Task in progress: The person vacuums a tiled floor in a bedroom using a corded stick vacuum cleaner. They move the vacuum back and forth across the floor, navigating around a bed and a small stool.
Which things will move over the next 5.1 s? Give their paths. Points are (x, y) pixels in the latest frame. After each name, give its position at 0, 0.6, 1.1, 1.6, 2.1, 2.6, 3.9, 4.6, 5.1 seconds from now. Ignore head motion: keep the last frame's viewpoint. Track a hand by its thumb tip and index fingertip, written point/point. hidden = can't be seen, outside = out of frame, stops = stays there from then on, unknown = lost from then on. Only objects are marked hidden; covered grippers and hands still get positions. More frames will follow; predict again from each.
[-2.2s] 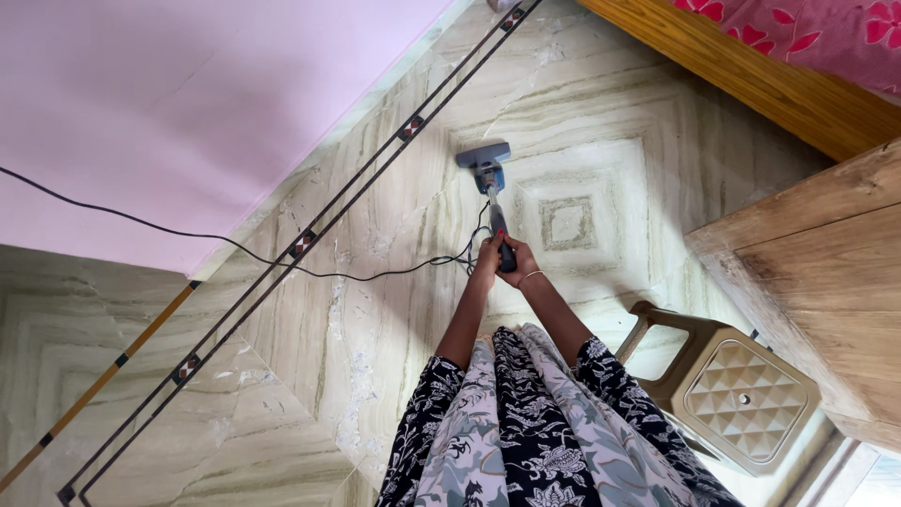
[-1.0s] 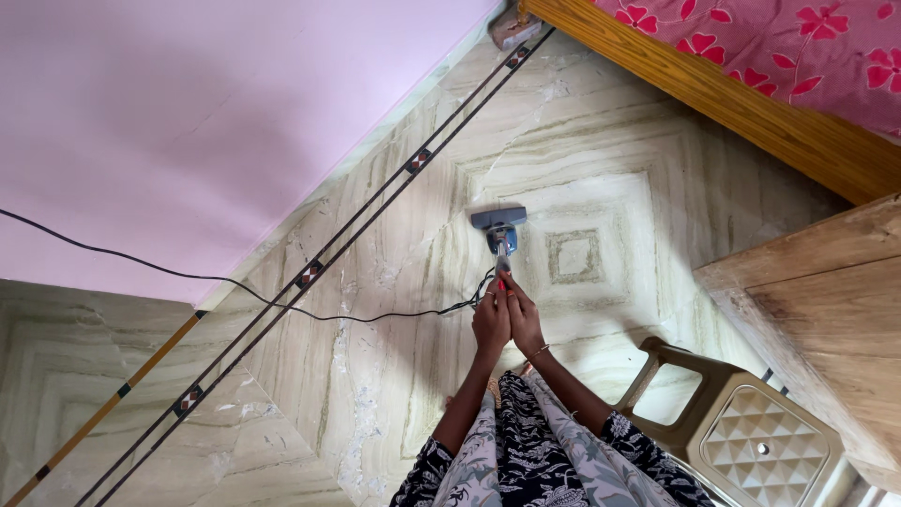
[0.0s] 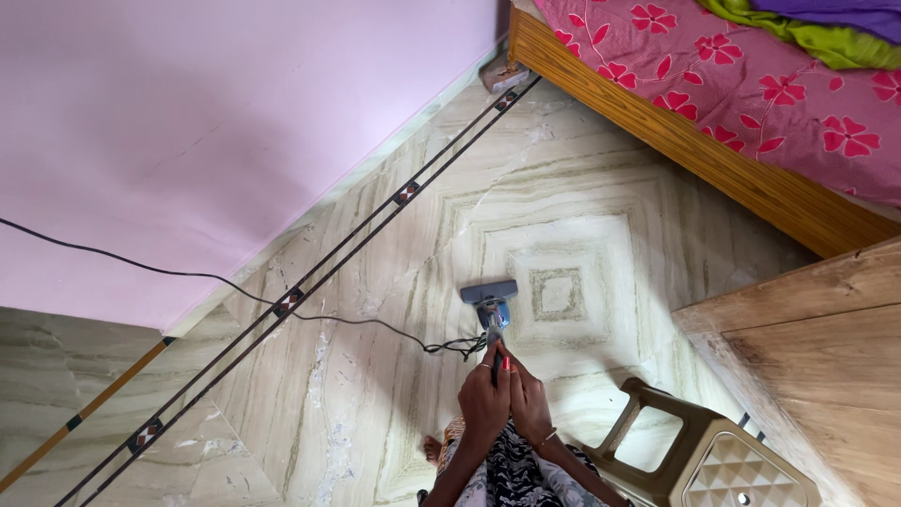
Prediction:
blue and grey corded stick vacuum cleaner: (493, 317) (491, 283) (493, 283) (497, 319) (494, 283) (494, 294) (491, 273) (477, 231) (466, 208)
left hand: (506, 360)/(495, 340) (511, 333)/(505, 317) (515, 345)/(508, 329) (531, 373)/(521, 347) (513, 356)/(512, 331) (524, 356)/(515, 334) (511, 328)/(519, 331) (508, 292)/(491, 290) (496, 259)/(475, 240)
right hand: (513, 365)/(501, 343) (520, 339)/(512, 321) (523, 348)/(516, 329) (541, 375)/(526, 350) (523, 357)/(519, 335) (531, 355)/(526, 335) (513, 343)/(514, 334) (488, 328)/(509, 306) (470, 290)/(493, 266)

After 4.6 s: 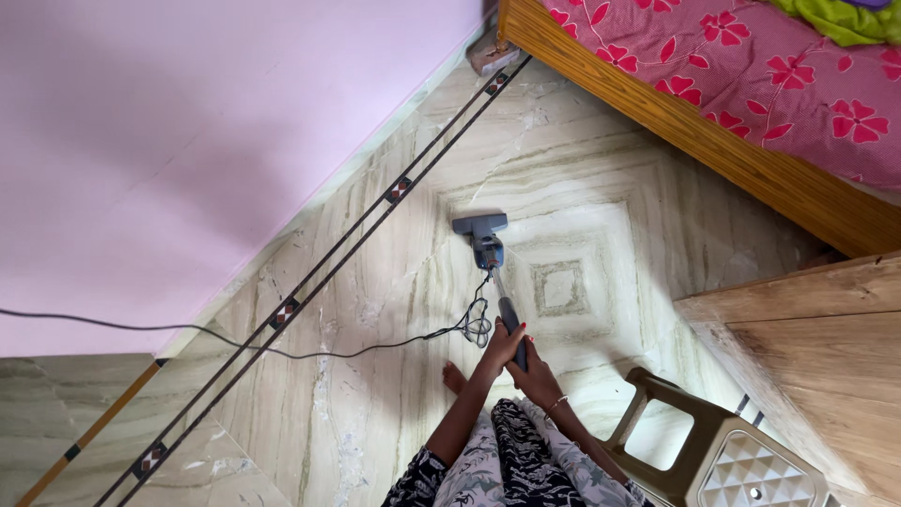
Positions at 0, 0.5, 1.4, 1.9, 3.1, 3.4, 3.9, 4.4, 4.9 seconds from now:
blue and grey corded stick vacuum cleaner: (489, 256) (476, 233) (489, 216) (482, 168) (475, 159) (463, 140) (449, 154) (472, 119) (498, 79)
left hand: (526, 322)/(506, 315) (511, 286)/(486, 264) (524, 250)/(501, 234) (524, 213)/(499, 205) (491, 234)/(477, 211) (479, 216)/(465, 193) (449, 233)/(440, 208) (461, 202)/(456, 178) (481, 150)/(475, 128)
right hand: (509, 363)/(527, 335) (487, 324)/(508, 295) (517, 285)/(530, 253) (523, 253)/(528, 221) (467, 257)/(483, 235) (450, 244)/(469, 225) (414, 252)/(428, 244) (431, 231)/(450, 222) (452, 169)/(477, 164)

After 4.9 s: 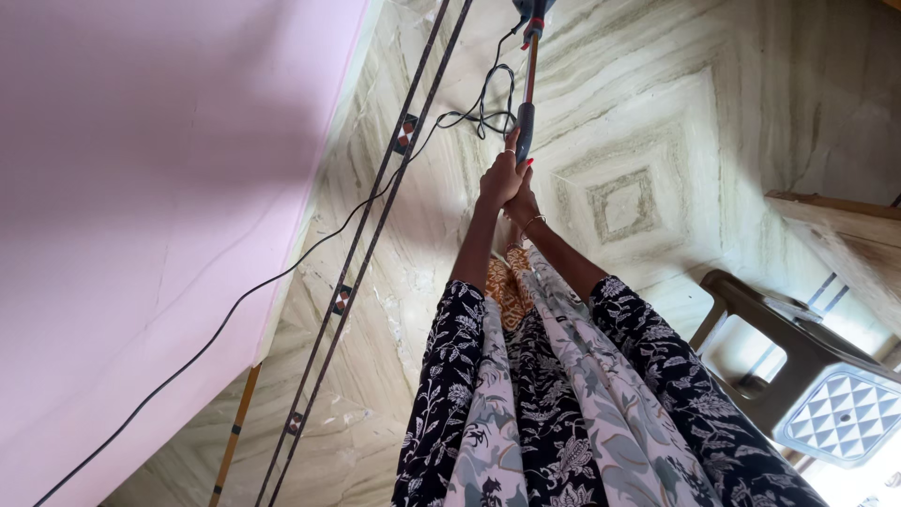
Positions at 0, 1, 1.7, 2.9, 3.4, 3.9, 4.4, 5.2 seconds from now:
blue and grey corded stick vacuum cleaner: (534, 25) (447, 148) (502, 29) (465, 124) (473, 116) (446, 204) (469, 118) (460, 157)
left hand: (530, 161)/(514, 124) (448, 266)/(434, 229) (477, 155)/(466, 122) outside outside outside (259, 404)/(267, 407) (430, 422)/(459, 422)
right hand: (494, 191)/(523, 166) (405, 282)/(441, 260) (439, 186)/(483, 160) (422, 253)/(455, 240) (476, 227)/(501, 218) (481, 299)/(501, 292) (447, 230)/(476, 219) (456, 275)/(483, 262)

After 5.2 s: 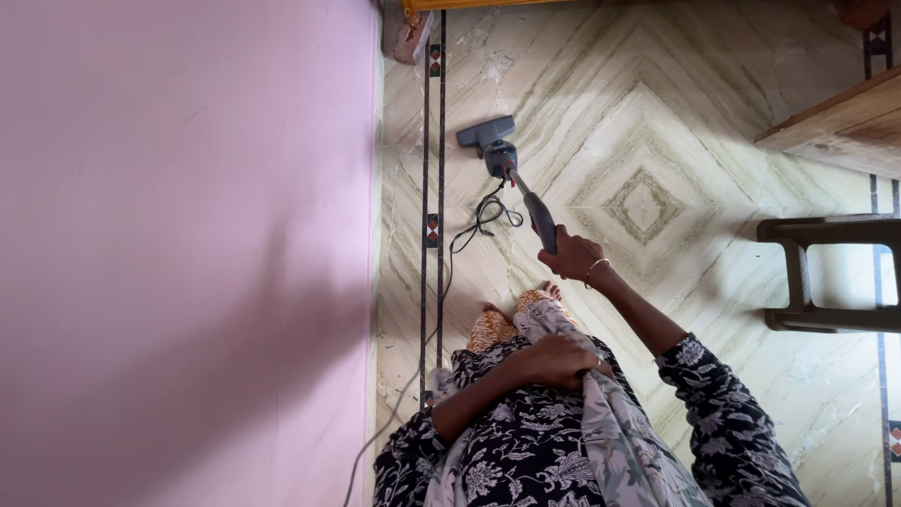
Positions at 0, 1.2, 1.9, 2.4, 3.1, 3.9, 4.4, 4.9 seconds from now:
blue and grey corded stick vacuum cleaner: (503, 162) (510, 170) (498, 123) (516, 174) (513, 91) (497, 34) (478, 147) (476, 151)
left hand: (588, 387)/(616, 369) (287, 394)/(286, 358) (418, 418)/(440, 376) (519, 285)/(524, 294) (527, 184)/(538, 202) (502, 132)/(509, 145) (475, 262)/(471, 259) (453, 267)/(449, 260)
right hand: (541, 254)/(557, 240) (513, 298)/(536, 282) (507, 234)/(516, 239) (525, 291)/(519, 292) (526, 210)/(519, 224) (496, 137)/(491, 159) (455, 278)/(445, 279) (443, 282)/(430, 284)

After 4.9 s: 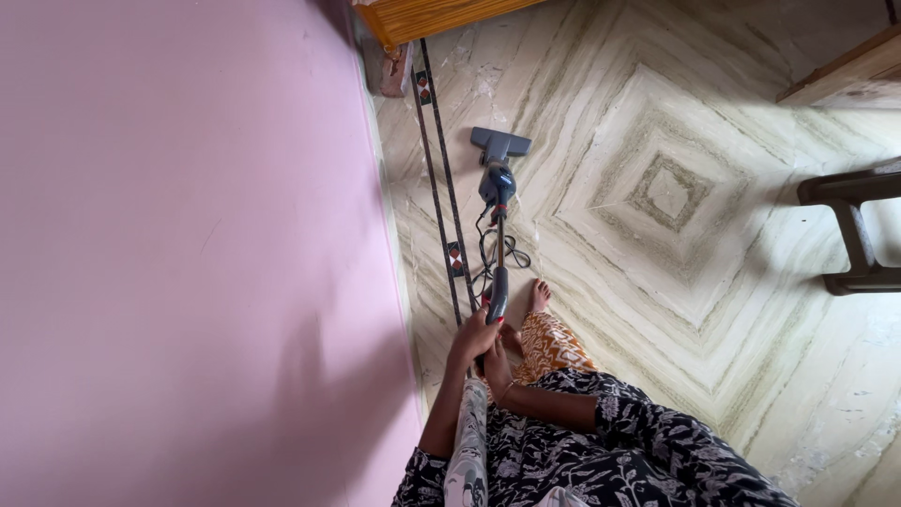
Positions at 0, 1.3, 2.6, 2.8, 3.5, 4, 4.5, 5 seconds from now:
blue and grey corded stick vacuum cleaner: (497, 192) (529, 119) (482, 107) (476, 79) (487, 113) (491, 226) (496, 188) (521, 76)
left hand: (498, 319)/(491, 308) (527, 240)/(511, 238) (508, 186)/(521, 192) (499, 148)/(511, 156) (538, 200)/(549, 211) (533, 336)/(526, 342) (523, 311)/(509, 301) (527, 194)/(515, 190)
right hand: (489, 332)/(476, 335) (525, 223)/(502, 209) (509, 204)/(509, 214) (500, 168)/(497, 176) (530, 222)/(525, 239) (530, 359)/(518, 360) (512, 325)/(500, 326) (517, 198)/(502, 205)

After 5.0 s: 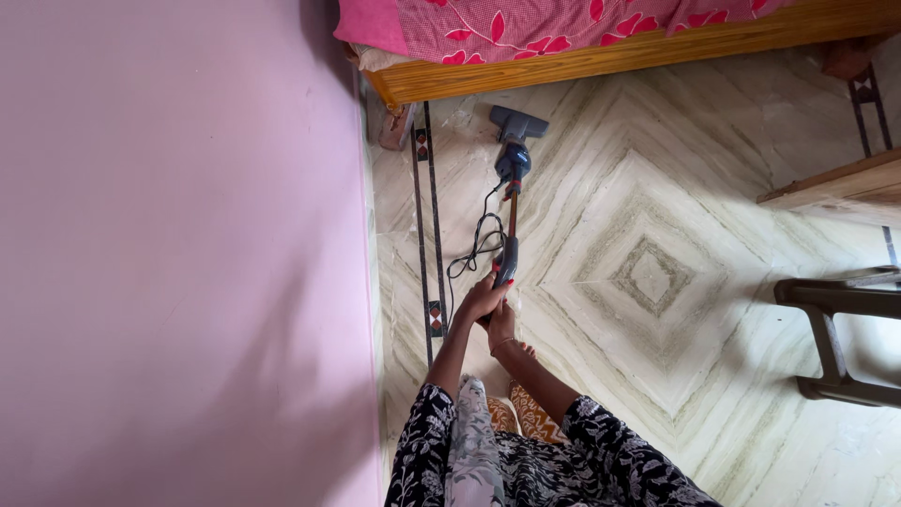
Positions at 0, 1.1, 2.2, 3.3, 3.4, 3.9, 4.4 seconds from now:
blue and grey corded stick vacuum cleaner: (512, 169) (478, 281) (561, 190) (535, 283) (526, 303) (527, 312) (527, 197)
left hand: (509, 284)/(498, 275) (460, 418)/(462, 407) (513, 301)/(508, 272) (511, 402)/(519, 402) (513, 426)/(520, 425) (558, 430)/(563, 427) (551, 286)/(559, 292)
right hand: (499, 288)/(483, 291) (441, 423)/(435, 424) (499, 293)/(488, 284) (493, 426)/(500, 422) (495, 450)/(504, 448) (550, 454)/(551, 454) (545, 303)/(547, 310)

